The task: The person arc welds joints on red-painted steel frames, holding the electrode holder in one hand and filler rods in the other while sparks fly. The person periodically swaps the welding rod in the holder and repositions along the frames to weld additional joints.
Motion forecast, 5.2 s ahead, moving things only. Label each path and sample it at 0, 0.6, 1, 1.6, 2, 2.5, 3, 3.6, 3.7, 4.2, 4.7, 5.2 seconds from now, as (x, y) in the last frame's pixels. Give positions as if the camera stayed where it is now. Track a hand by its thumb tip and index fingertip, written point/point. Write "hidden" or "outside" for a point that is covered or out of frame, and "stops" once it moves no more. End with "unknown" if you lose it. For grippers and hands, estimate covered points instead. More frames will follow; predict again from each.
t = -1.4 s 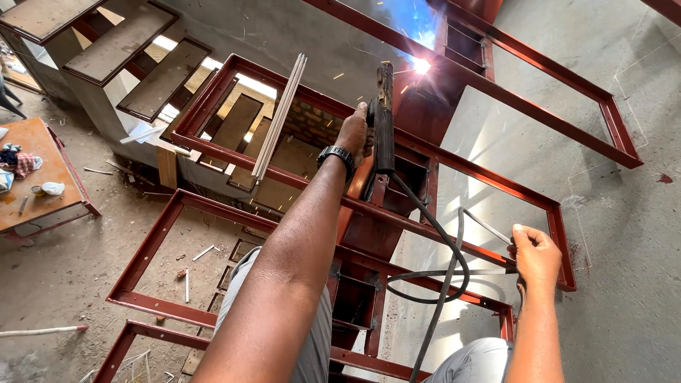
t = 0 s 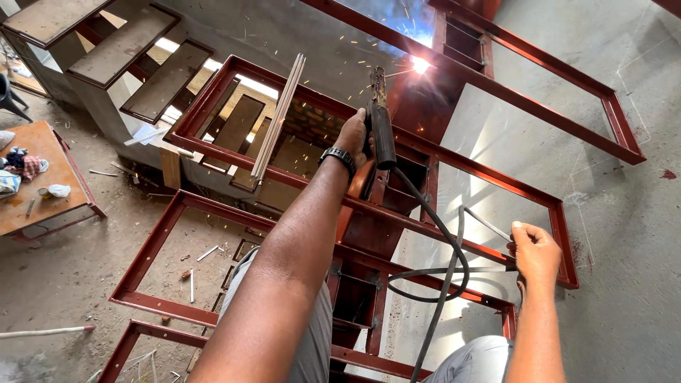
black welding cable: (458, 248) (456, 247) (456, 248) (457, 249) (456, 249) (457, 249) (456, 249) (457, 247) (457, 246) (457, 247) (456, 248) (444, 260)
left hand: (361, 108)/(373, 124) (361, 105)/(379, 119) (362, 107)/(379, 120) (363, 107)/(377, 122) (366, 109)/(377, 119) (361, 108)/(378, 120) (365, 108)/(379, 114) (359, 107)/(376, 118) (359, 108)/(375, 123) (362, 106)/(379, 118) (361, 108)/(375, 123) (353, 89)/(364, 109)
right hand: (516, 226)/(516, 229) (514, 226)/(514, 229) (513, 227)/(514, 229) (514, 227)/(515, 229) (514, 227)/(515, 229) (513, 227)/(514, 229) (511, 227)/(513, 229) (513, 225)/(514, 227) (513, 227)/(515, 228) (512, 226)/(513, 228) (511, 227)/(512, 228) (555, 248)/(557, 242)

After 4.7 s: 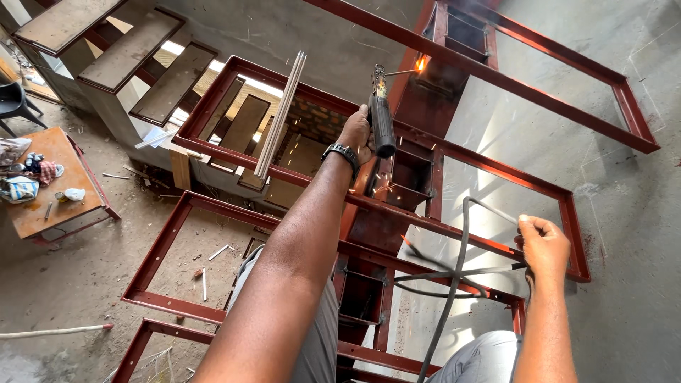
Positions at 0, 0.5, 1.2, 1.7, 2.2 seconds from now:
black electrode holder with welding rod: (382, 112) (373, 114) (394, 123) (399, 128) (484, 162)
black welding cable: (464, 243) (452, 254) (417, 349) stops
left hand: (365, 103)/(380, 118) (356, 84)/(368, 104) (365, 105)/(373, 125) (367, 104)/(377, 122) (465, 172)/(455, 169)
right hand: (521, 221)/(522, 221) (567, 241)/(568, 235) (522, 220)/(535, 201) (499, 221)/(513, 204) (467, 221)/(460, 197)

